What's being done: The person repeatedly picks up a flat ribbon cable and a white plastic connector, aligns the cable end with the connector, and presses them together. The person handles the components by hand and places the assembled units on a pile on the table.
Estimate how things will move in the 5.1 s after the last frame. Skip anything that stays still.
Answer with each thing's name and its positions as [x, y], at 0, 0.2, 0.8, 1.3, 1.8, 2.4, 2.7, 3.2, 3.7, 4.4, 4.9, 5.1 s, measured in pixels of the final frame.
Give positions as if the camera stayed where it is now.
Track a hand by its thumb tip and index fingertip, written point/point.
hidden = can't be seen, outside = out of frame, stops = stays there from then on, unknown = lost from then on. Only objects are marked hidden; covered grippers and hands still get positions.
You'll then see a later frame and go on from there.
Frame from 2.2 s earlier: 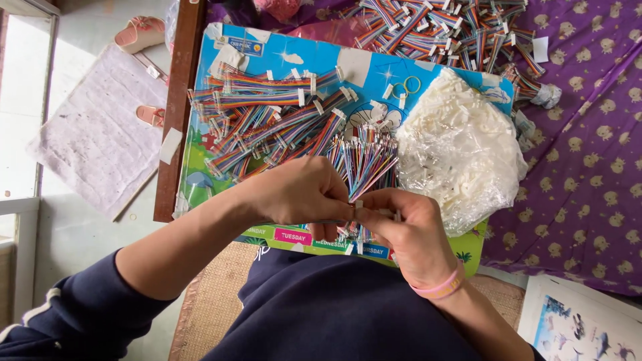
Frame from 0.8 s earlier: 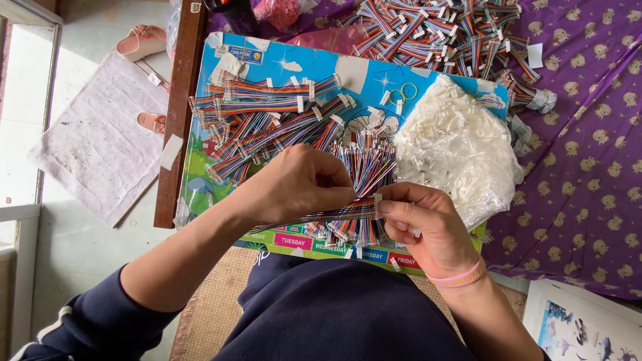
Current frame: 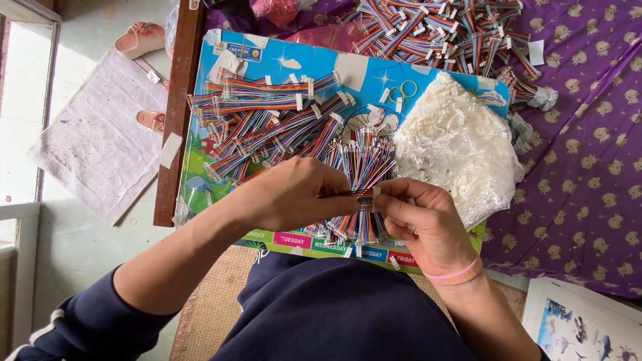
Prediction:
rainbow ribbon cable: [331, 207] [327, 202] [283, 134] [269, 133] stops
rainbow ribbon cable: hidden hidden hidden [348, 185] [352, 186] [361, 140] [365, 133] [348, 140] [343, 137] [336, 219] stops
white plastic connector: [377, 198] [371, 194] [330, 142] [298, 101] stops
left hand: [352, 202]/[340, 215] [354, 194]/[345, 213] [310, 151]/[301, 139] [342, 199]/[318, 213] [343, 208]/[319, 231] [351, 169]/[351, 198] [361, 179]/[353, 194] [371, 174]/[367, 198] [369, 171]/[366, 192] [368, 187]/[360, 200] [368, 197]/[363, 210] [372, 194]/[366, 211]
right hand: [376, 201]/[372, 190] [371, 198]/[367, 188] [403, 159]/[389, 161] [331, 213]/[333, 238] [345, 212]/[346, 237] [372, 203]/[381, 226] [378, 192]/[371, 226] [359, 209]/[376, 233] [364, 210]/[378, 231] [369, 167]/[365, 179] [366, 163]/[361, 179] [365, 162]/[362, 177]

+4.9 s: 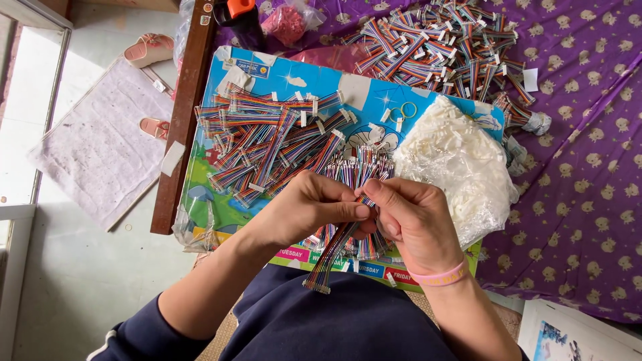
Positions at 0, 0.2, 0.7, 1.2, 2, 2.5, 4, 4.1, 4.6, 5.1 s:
rainbow ribbon cable: [337, 241] [338, 241] [316, 228] [308, 242] [300, 234] [302, 232] [311, 214] [313, 212] [269, 147] [269, 147]
white plastic connector: hidden hidden [360, 194] [368, 220] [369, 223] [366, 219] [363, 207] [361, 203] [313, 124] [313, 124]
handful of white plastic connectors: hidden hidden [399, 226] [403, 243] [408, 244] [410, 246] hidden hidden hidden hidden
left hand: [369, 215]/[364, 228] [373, 213]/[367, 229] [356, 204]/[357, 211] [360, 233]/[359, 239] [355, 236]/[355, 240] [355, 234]/[353, 241] [351, 203]/[339, 221] [354, 206]/[340, 217] [338, 215]/[321, 220] [342, 227]/[339, 237]
right hand: [368, 182]/[363, 197] [367, 182]/[363, 195] [380, 205]/[366, 188] [369, 232]/[360, 217] [377, 229]/[367, 216] [372, 221]/[362, 210] [360, 212]/[361, 204] [359, 207]/[359, 199] [349, 242]/[349, 251] [351, 237]/[347, 247]

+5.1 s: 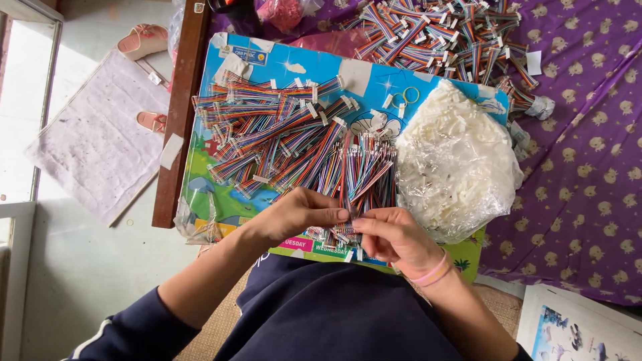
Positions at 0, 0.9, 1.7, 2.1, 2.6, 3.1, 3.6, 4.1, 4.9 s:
rainbow ribbon cable: [347, 186] [334, 173] [339, 228] [336, 227] [318, 213] [315, 234] [308, 235] [304, 228] [299, 227]
white plastic connector: hidden hidden hidden hidden [389, 195] [369, 207] [366, 211] [372, 216] [368, 217]
handful of white plastic connectors: hidden hidden hidden hidden [399, 214] [399, 225] [400, 237] [405, 234] hidden
left hand: [347, 214]/[344, 225] [349, 137]/[353, 148] [379, 203]/[373, 215] [378, 201]/[373, 216] [362, 178]/[359, 193] [364, 227]/[362, 231] [357, 238]/[358, 240] [359, 231]/[359, 237] [356, 232]/[356, 233]
right hand: [355, 224]/[352, 234] [362, 212]/[352, 225] [381, 172]/[377, 192] [385, 176]/[379, 199] [393, 188]/[370, 169] [371, 216]/[362, 194] [373, 218]/[358, 209] [380, 219]/[367, 210] [373, 221]/[363, 212]

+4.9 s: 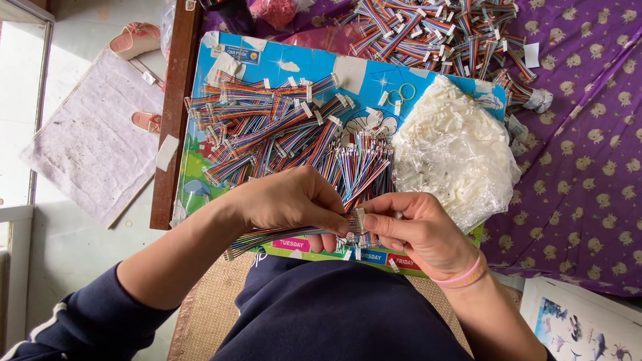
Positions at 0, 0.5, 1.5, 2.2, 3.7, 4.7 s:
rainbow ribbon cable: [291, 233] [294, 232] [310, 216] [264, 145] [257, 147] [257, 147]
rainbow ribbon cable: hidden hidden hidden hidden [365, 88] [340, 188]
white plastic connector: [361, 220] [361, 217] [360, 207] hidden [303, 115] [303, 115]
left hand: [349, 235]/[350, 235] [349, 230]/[346, 233] [356, 214]/[347, 235] [316, 148]/[311, 113] [370, 134]/[367, 150] [368, 168]/[366, 174]
right hand: [367, 223]/[357, 214] [364, 218]/[355, 215] [359, 212]/[357, 209] [405, 165]/[394, 167] [366, 149]/[370, 161] [368, 136]/[366, 159]

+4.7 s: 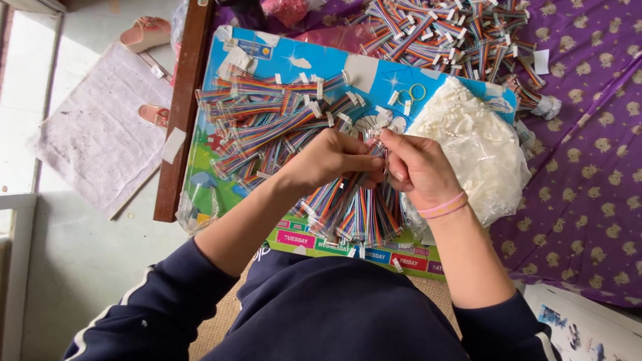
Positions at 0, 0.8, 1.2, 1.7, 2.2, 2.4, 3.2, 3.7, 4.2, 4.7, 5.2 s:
rainbow ribbon cable: [353, 183] [336, 196] [337, 204] [332, 209] [329, 206] [329, 205] [327, 203] [327, 201] [330, 206] [324, 201] [326, 201]
white plastic connector: hidden hidden hidden hidden hidden hidden hidden hidden hidden [377, 192] [370, 171]
left hand: [382, 163]/[380, 169] [379, 165]/[377, 174] [375, 176]/[375, 185] [368, 183]/[367, 188] [364, 176]/[362, 183] [362, 176]/[360, 183] [360, 179]/[360, 186] [366, 178]/[367, 184] [369, 180]/[372, 185] [359, 175]/[360, 181] [369, 180]/[369, 188]
right hand: [383, 132]/[380, 155] [378, 136]/[378, 163] [374, 150]/[380, 182] [370, 162]/[360, 175] [374, 158]/[361, 176] [375, 161]/[364, 172] [375, 163]/[363, 174] [372, 157]/[358, 169] [373, 165]/[357, 173] [377, 168]/[364, 155] [370, 170]/[360, 158]

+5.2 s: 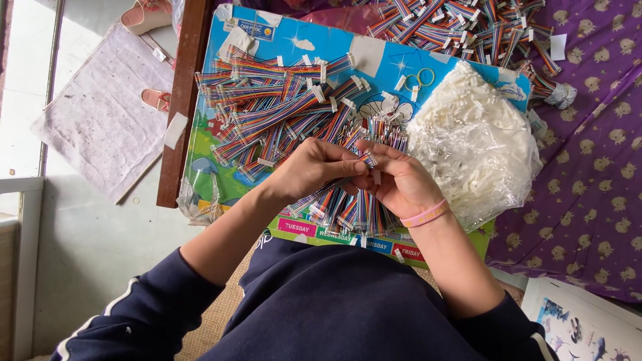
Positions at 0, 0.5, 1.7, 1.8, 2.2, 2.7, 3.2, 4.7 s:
rainbow ribbon cable: [324, 190] [324, 189] [318, 192] [318, 191] [314, 190] [312, 191] [310, 189] [320, 180]
white plastic connector: [370, 159] [368, 160] [369, 180] [369, 180] [368, 177] [366, 179] [365, 180] [364, 174]
handful of white plastic connectors: [377, 178] hidden hidden hidden [388, 190] [386, 191] hidden hidden
left hand: [368, 168]/[368, 176] [365, 170]/[365, 178] [362, 191]/[365, 193] [360, 189]/[361, 192] [357, 188]/[358, 189] [355, 189]/[356, 190] [354, 188]/[354, 190] [358, 177]/[348, 195]
right hand: [371, 158]/[361, 146] [370, 163]/[361, 159] [367, 174]/[356, 161] [370, 177]/[361, 170] [375, 177]/[366, 170] [374, 179]/[365, 172] [371, 181]/[365, 176] [365, 178]/[365, 173]

